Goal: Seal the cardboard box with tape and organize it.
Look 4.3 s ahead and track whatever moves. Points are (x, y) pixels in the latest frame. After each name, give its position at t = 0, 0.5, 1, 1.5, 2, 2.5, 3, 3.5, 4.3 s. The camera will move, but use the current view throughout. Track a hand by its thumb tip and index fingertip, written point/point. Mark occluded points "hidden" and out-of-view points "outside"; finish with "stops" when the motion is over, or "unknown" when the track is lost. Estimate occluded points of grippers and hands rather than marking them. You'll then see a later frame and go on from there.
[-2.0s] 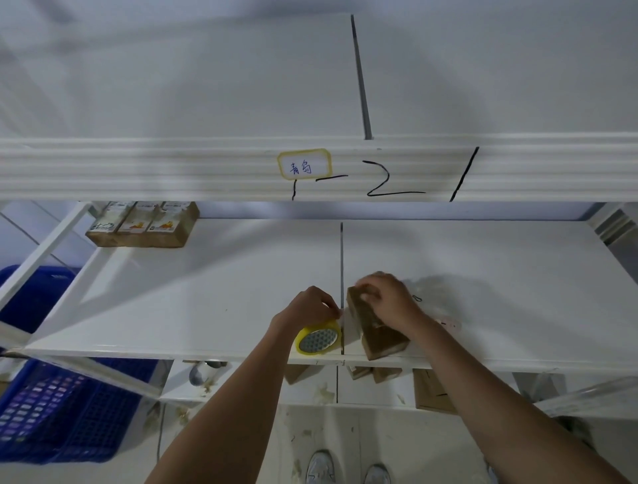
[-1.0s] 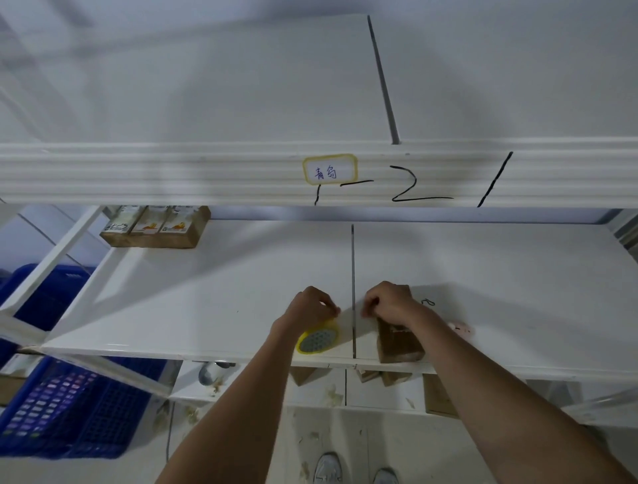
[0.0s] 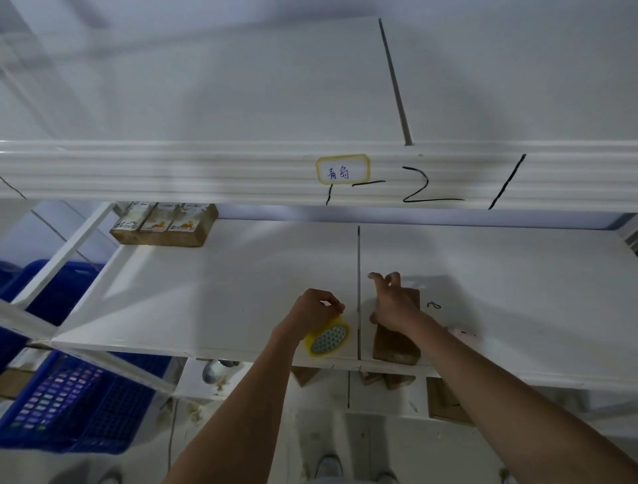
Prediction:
small cardboard box with white label: (400, 328) (400, 328) (400, 328) (400, 328) (400, 328) (400, 328) (400, 328) (400, 328) (352, 296)
yellow tape roll: (327, 335) (326, 331) (325, 362) (311, 411) (290, 398) (289, 388) stops
left hand: (345, 303)/(341, 309) (330, 298)/(333, 302) (335, 350)/(335, 330) (326, 407)/(312, 385) (301, 379)/(292, 376) (297, 371)/(291, 369) (295, 369)/(289, 367) (272, 342)/(256, 359) (320, 296)/(324, 306)
right hand: (375, 318)/(370, 273) (342, 293)/(345, 299) (340, 328)/(338, 333) (318, 367)/(319, 367) (310, 343)/(302, 346) (307, 338)/(301, 339) (299, 340)/(304, 332) (329, 309)/(341, 310) (360, 293)/(356, 292)

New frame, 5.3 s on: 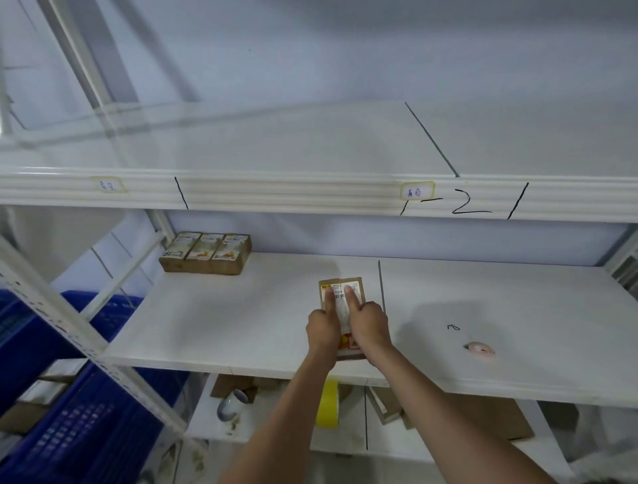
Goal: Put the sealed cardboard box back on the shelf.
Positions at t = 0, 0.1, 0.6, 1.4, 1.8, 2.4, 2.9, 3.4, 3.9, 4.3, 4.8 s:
small cardboard box with white label: (343, 316) (347, 318) (336, 295) (296, 314) (293, 310) (307, 324) (268, 312) (246, 291) (246, 268) (247, 266) (247, 252)
left hand: (327, 289)/(345, 313) (331, 291)/(342, 309) (323, 303)/(326, 312) (283, 287)/(292, 310) (289, 311)/(267, 299) (289, 298)/(300, 320) (245, 288)/(259, 307) (229, 292)/(223, 285) (233, 286)/(233, 273) (230, 281)/(240, 273) (229, 276)/(242, 255)
right hand: (349, 286)/(350, 317) (349, 285)/(355, 315) (365, 277)/(387, 290) (302, 285)/(302, 319) (300, 332)/(315, 315) (311, 294)/(312, 319) (269, 279)/(277, 307) (246, 289)/(260, 292) (238, 285)/(255, 279) (252, 285)/(256, 278) (255, 267)/(257, 264)

